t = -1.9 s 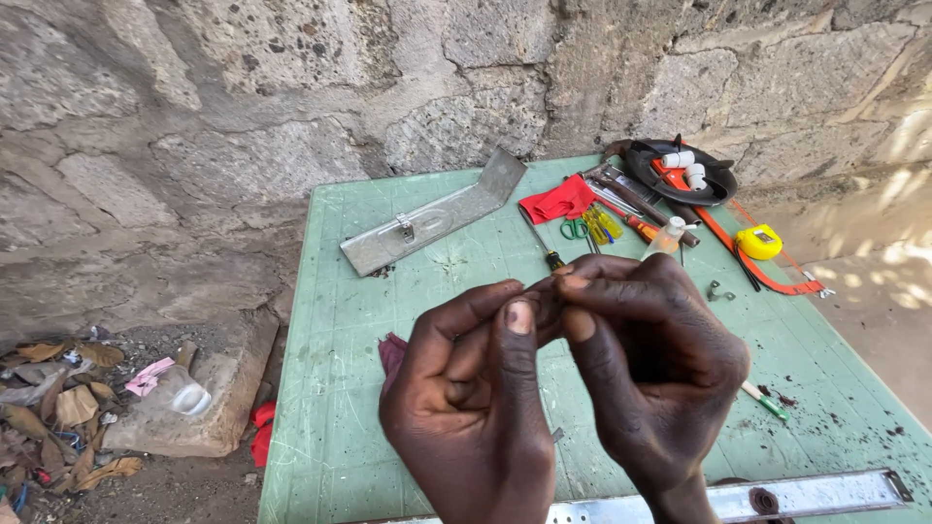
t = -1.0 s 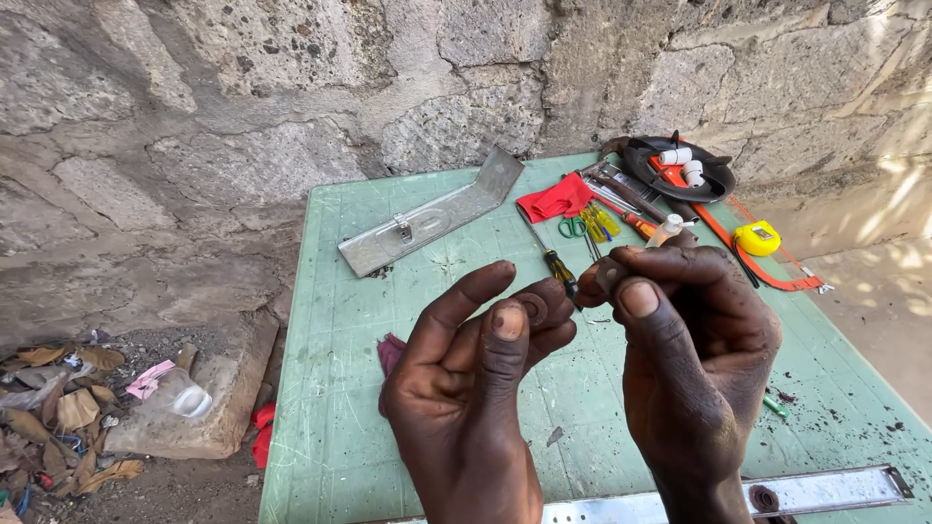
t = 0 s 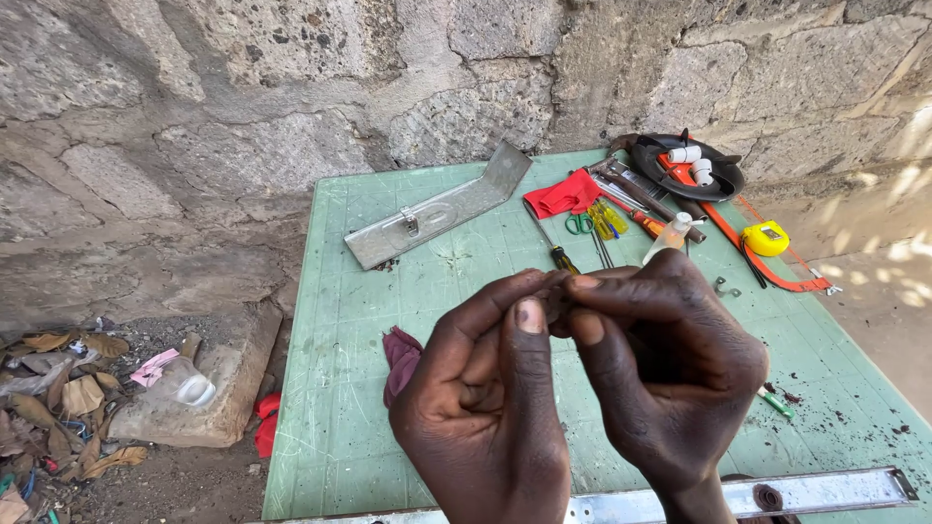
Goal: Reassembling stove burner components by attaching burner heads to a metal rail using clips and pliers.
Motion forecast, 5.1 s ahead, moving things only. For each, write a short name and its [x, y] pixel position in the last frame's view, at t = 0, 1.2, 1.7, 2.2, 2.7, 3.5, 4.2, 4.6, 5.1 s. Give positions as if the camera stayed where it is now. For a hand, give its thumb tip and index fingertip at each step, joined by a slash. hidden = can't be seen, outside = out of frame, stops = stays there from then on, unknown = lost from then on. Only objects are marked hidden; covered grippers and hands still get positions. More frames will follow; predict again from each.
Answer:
small rusty washer: [546, 303] hidden hidden [548, 301] [524, 296] [547, 297] [535, 297] [529, 297] [566, 300]
flat pointed metal strip: [558, 297] hidden hidden hidden hidden hidden hidden hidden [595, 279]
left hand: [525, 308]/[534, 280] [512, 304]/[521, 277] [511, 303]/[524, 278] [524, 306]/[529, 279] [509, 305]/[516, 278] [524, 305]/[532, 278] [521, 304]/[528, 277] [513, 303]/[520, 279] [547, 305]/[553, 282]
right hand: [579, 307]/[584, 290] [567, 307]/[566, 292] [569, 305]/[568, 289] [578, 300]/[579, 283] [561, 309]/[559, 296] [579, 301]/[580, 288] [577, 299]/[580, 285] [564, 309]/[564, 297] [612, 286]/[621, 270]

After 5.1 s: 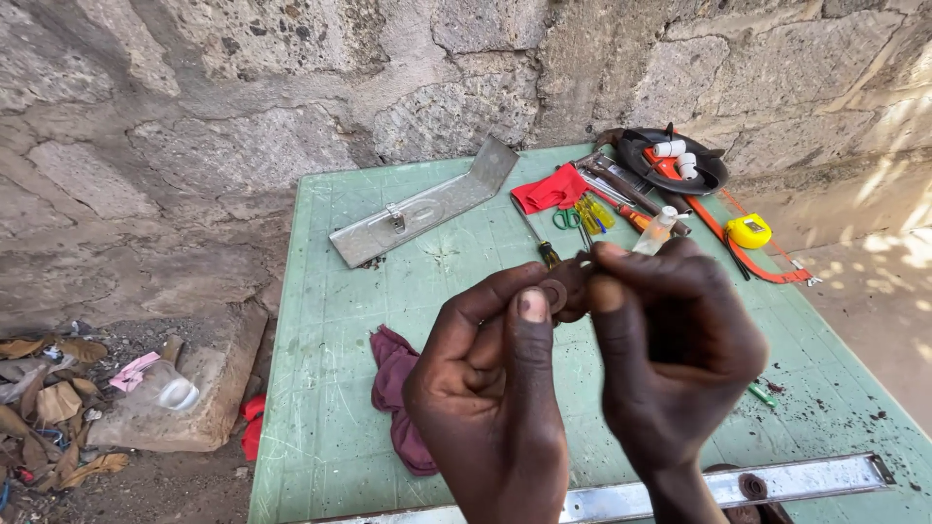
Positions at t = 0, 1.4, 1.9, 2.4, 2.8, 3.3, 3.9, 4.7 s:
small rusty washer: [552, 294] [524, 300] [519, 305] [540, 309] [515, 305] [529, 304] [519, 303] [530, 304]
flat pointed metal strip: [581, 272] hidden [567, 295] hidden hidden hidden hidden hidden
left hand: [533, 299]/[539, 276] [504, 304]/[505, 287] [498, 310]/[500, 295] [505, 313]/[511, 292] [493, 314]/[496, 297] [499, 311]/[502, 295] [493, 309]/[496, 295] [506, 309]/[515, 294]
right hand: [598, 279]/[608, 262] [566, 307]/[567, 286] [591, 310]/[595, 293] [583, 303]/[584, 287] [552, 317]/[551, 305] [564, 309]/[566, 297] [556, 309]/[558, 295] [572, 307]/[575, 297]

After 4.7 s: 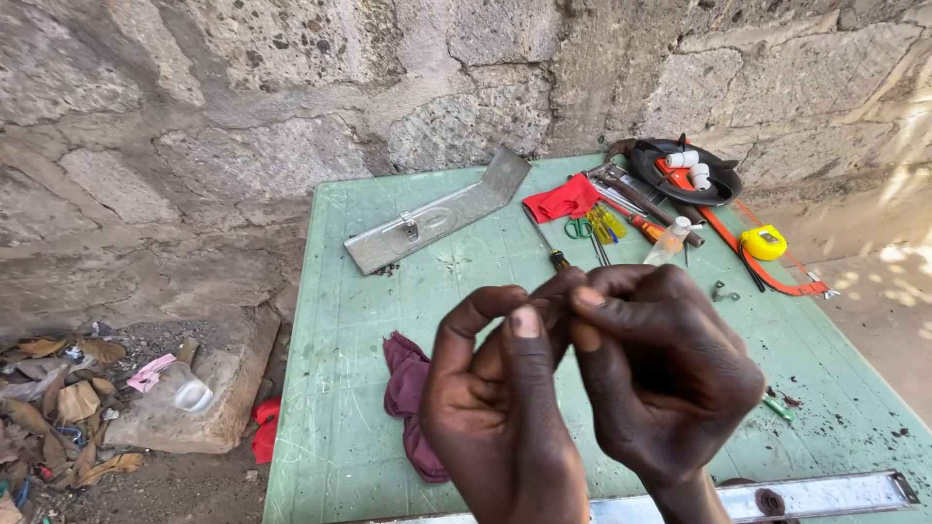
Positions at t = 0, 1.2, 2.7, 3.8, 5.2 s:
small rusty washer: [543, 311] [545, 306] [528, 294] [545, 305] [546, 301]
flat pointed metal strip: hidden hidden [612, 284] [569, 297] hidden
left hand: [520, 316]/[529, 302] [518, 311]/[523, 298] [511, 299]/[526, 279] [529, 310]/[542, 286] [538, 312]/[550, 288]
right hand: [584, 315]/[587, 306] [581, 305]/[580, 294] [631, 299]/[639, 280] [589, 312]/[592, 302] [581, 307]/[580, 296]

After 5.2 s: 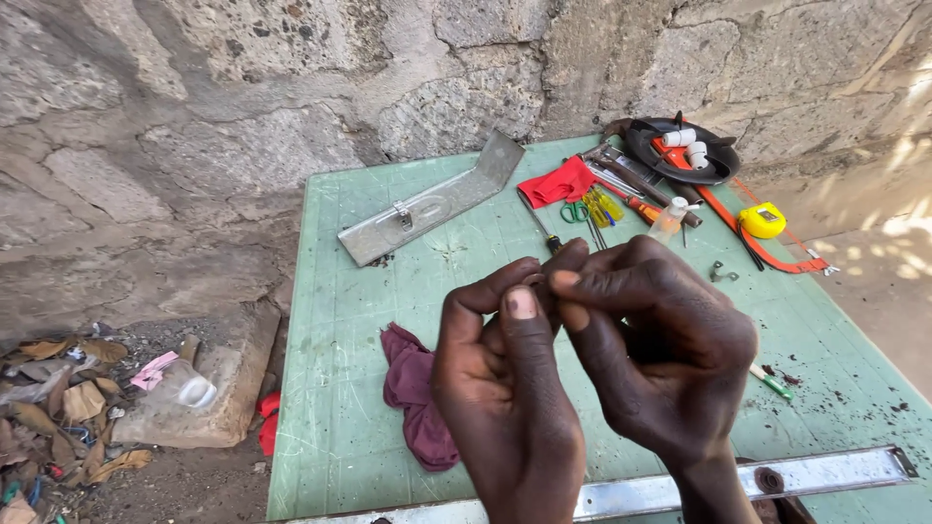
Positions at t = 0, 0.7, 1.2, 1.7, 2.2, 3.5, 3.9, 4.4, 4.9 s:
small rusty washer: [534, 285] [545, 279] [524, 279] [546, 279] [542, 280] hidden [547, 271] [556, 273] [560, 275]
left hand: [527, 298]/[539, 272] [528, 299]/[544, 272] [528, 295]/[541, 267] [531, 291]/[546, 274] [537, 288]/[535, 248] [546, 295]/[561, 259] [540, 287]/[545, 263] [546, 291]/[545, 263] [548, 295]/[545, 266]
right hand: [572, 290]/[570, 280] [595, 275]/[597, 263] [564, 293]/[562, 287] [606, 268]/[614, 259] [579, 282]/[581, 268] [570, 289]/[564, 281] [575, 275]/[565, 257] [579, 267]/[575, 253] [582, 264]/[576, 252]

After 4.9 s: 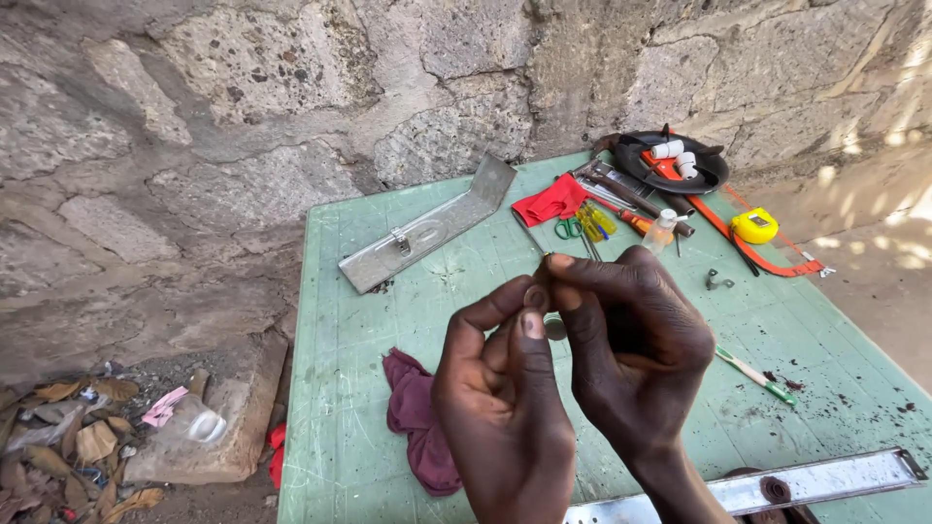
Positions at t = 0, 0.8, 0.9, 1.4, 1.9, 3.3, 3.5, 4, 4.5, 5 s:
small rusty washer: [536, 298] [530, 306] [517, 308] [543, 436] [582, 456] outside outside outside outside outside
flat pointed metal strip: [546, 278] [540, 287] hidden hidden hidden [627, 508] [612, 515] outside outside outside
left hand: [524, 318]/[522, 290] [512, 307]/[518, 295] [505, 307]/[498, 275] [489, 305]/[479, 262] [583, 450]/[591, 440] outside outside outside outside outside
right hand: [556, 287]/[549, 276] [564, 297]/[558, 275] [543, 297]/[542, 282] [662, 225]/[674, 264] [679, 261]/[697, 283] outside outside outside outside outside

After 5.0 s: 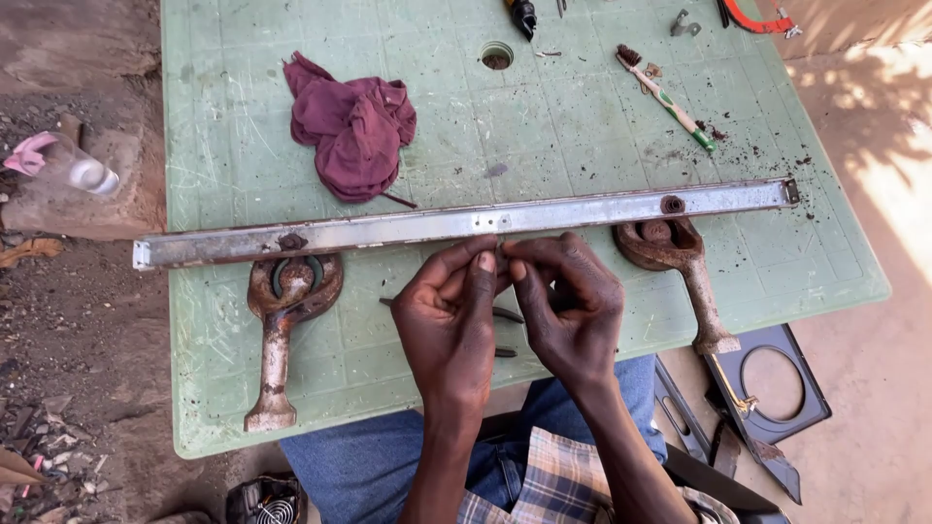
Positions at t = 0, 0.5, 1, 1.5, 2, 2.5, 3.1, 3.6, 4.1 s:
small rusty washer: [497, 253] hidden hidden hidden hidden hidden hidden hidden [660, 148]
flat pointed metal strip: [504, 255] [541, 216] [501, 170] stops
left hand: [489, 262]/[495, 238] [494, 267]/[497, 245] [459, 295]/[470, 289] [644, 149]/[647, 181] [654, 189]/[632, 181] [628, 201]/[628, 193] [648, 204]/[636, 193] [648, 192]/[641, 177] [651, 146]/[684, 135]
right hand: [519, 255]/[512, 247] [556, 211]/[554, 196] [580, 111]/[569, 102] [731, 218]/[726, 170] [736, 183]/[715, 156] [722, 185]/[703, 158] [711, 210]/[675, 179] [701, 205]/[671, 184] [716, 128]/[706, 123]

